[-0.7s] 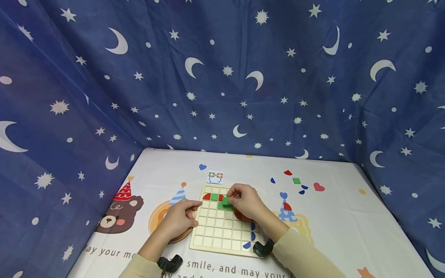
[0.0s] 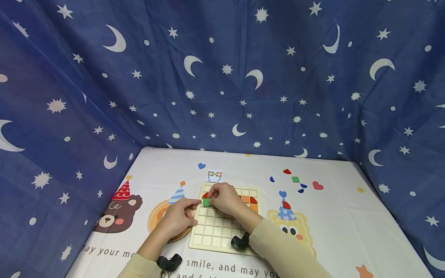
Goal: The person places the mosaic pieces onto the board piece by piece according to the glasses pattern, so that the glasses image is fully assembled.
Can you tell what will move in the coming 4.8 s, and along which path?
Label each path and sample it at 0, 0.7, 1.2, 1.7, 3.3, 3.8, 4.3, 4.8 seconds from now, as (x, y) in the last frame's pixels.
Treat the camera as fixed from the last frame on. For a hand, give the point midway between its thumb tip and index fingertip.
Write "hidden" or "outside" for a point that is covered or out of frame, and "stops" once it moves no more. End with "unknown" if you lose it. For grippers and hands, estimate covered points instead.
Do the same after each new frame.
right hand: (209, 200) (208, 202) (207, 202) (216, 196) (285, 172) (286, 172) (284, 175) (283, 177)

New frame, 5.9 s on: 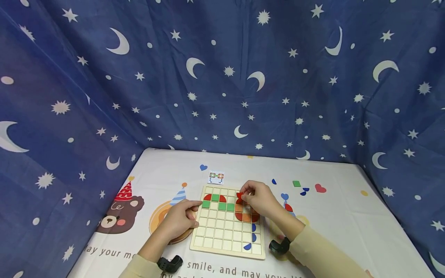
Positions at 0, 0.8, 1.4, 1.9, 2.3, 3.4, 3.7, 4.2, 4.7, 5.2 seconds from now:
red quarter-circle tile: (240, 195) (208, 210) stops
right hand: (241, 196) (210, 208) (207, 211) (208, 213) (210, 214) (269, 202) (282, 193) (297, 182) (294, 183) (291, 182)

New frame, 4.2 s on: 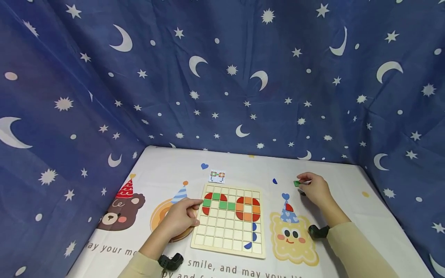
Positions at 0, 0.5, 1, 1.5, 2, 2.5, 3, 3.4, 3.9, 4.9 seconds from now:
green square tile: (297, 183) (297, 183) (292, 184) (273, 187) (248, 197) (229, 203) (216, 209) stops
right hand: (298, 182) (296, 183) (292, 182) (273, 185) (250, 195) (230, 202) (217, 207) (215, 209) (215, 213) (221, 206)

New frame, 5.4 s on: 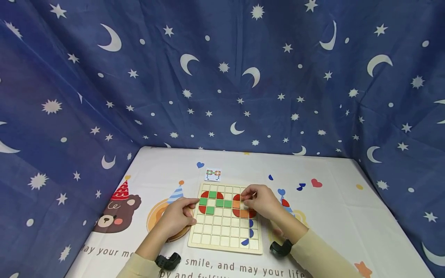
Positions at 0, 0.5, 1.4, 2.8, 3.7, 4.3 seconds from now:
red quarter-circle tile: (285, 203) (285, 204) (284, 204) (270, 207) (270, 202) (270, 202)
right hand: (242, 200) (271, 199) (284, 203) (266, 209) (266, 201) (267, 202)

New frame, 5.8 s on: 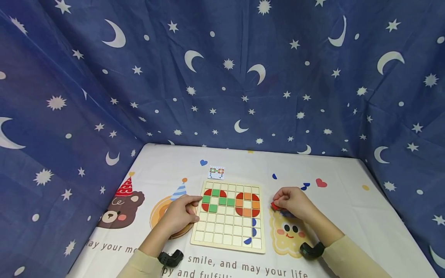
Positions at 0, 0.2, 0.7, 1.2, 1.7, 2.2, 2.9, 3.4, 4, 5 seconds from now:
red quarter-circle tile: (275, 206) (273, 206) (256, 204) (234, 205) (223, 207) stops
right hand: (272, 202) (270, 202) (257, 202) (236, 203) (225, 205) (223, 208) (225, 207) (243, 204) (271, 192) (273, 176)

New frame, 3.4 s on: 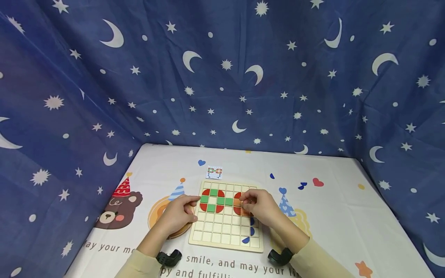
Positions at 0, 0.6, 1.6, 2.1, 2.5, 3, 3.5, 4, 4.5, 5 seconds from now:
blue semicircle tile: (272, 176) (272, 176) (272, 176) (272, 177) (270, 181) (262, 186) (245, 193) (223, 205) (207, 215) (203, 215)
right hand: (241, 204) (268, 192) (271, 176) (271, 178) (269, 181) (261, 187) (244, 194) (223, 206) (206, 216) (204, 216)

